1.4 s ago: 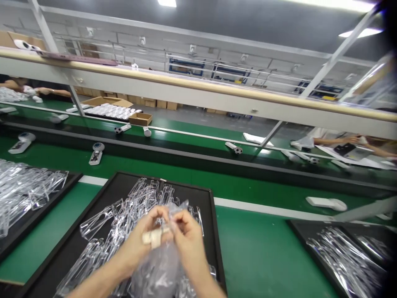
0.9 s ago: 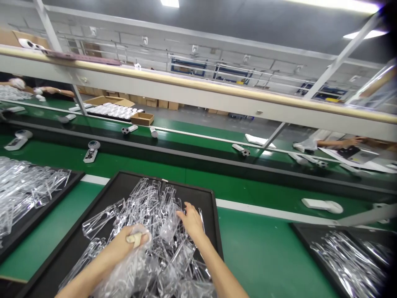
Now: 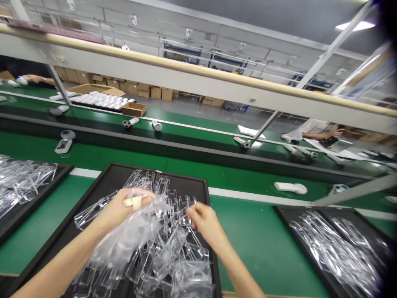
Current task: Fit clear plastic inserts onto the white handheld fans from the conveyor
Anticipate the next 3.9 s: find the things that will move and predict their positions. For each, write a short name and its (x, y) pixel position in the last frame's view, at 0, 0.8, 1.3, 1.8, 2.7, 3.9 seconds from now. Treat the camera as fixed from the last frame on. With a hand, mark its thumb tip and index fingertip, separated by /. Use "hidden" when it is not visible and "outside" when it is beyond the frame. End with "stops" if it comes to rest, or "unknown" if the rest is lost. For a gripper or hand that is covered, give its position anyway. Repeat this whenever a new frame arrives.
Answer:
bunch of clear plastic bags: (129, 236) (116, 244) (111, 287) (138, 276) (133, 251) (126, 256)
clear insert in a plastic sleeve: (170, 251) (170, 251) (181, 234) (171, 231) (167, 222) hidden
left hand: (155, 198)/(156, 200) (140, 203)/(135, 202) (149, 234)/(148, 247) (153, 224)/(154, 225) (149, 220)/(147, 225) (143, 220)/(131, 224)
right hand: (187, 208)/(188, 217) (186, 243)/(185, 234) (194, 227)/(194, 227) (188, 229)/(190, 229) (184, 228)/(183, 223) (197, 233)/(189, 236)

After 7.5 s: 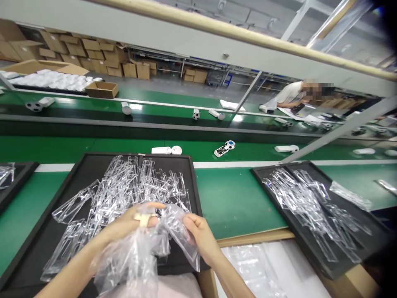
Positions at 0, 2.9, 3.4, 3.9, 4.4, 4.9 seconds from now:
white handheld fan with soccer-ball head: (167, 151) (167, 151) (167, 151) (103, 149) (87, 135) (113, 159)
clear plastic insert: hidden hidden (167, 165) (167, 165) (159, 152) (99, 164)
right hand: (181, 215)/(186, 228) (62, 202)/(58, 191) (168, 159)/(172, 155) (176, 170)/(163, 166) (159, 149)/(161, 141) (88, 163)/(96, 146)

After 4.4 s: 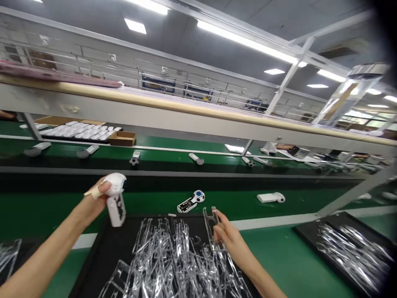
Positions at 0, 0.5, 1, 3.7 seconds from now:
white handheld fan with soccer-ball head: (115, 197) (151, 242) (154, 246) (80, 195)
white handheld fan with soccer-ball head: (191, 201) (191, 201) (191, 201) (146, 195)
clear plastic insert: (211, 225) (159, 262) (159, 267) (79, 202)
left hand: (114, 183)/(117, 178) (133, 216)/(149, 214) (138, 221)/(149, 217) (157, 187)/(150, 174)
right hand: (215, 224)/(209, 210) (153, 267)/(158, 233) (157, 273)/(168, 235) (216, 268)/(214, 249)

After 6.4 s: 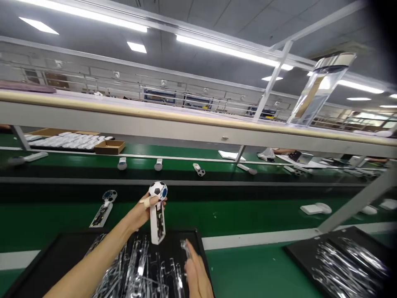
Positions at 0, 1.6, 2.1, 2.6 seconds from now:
white handheld fan with soccer-ball head: (158, 211) outside (69, 198) (36, 202)
clear plastic insert: (185, 252) (18, 281) (71, 208) (30, 210)
left hand: (158, 198)/(163, 193) (42, 235)/(46, 238) (81, 191)/(80, 191) (33, 285)/(54, 269)

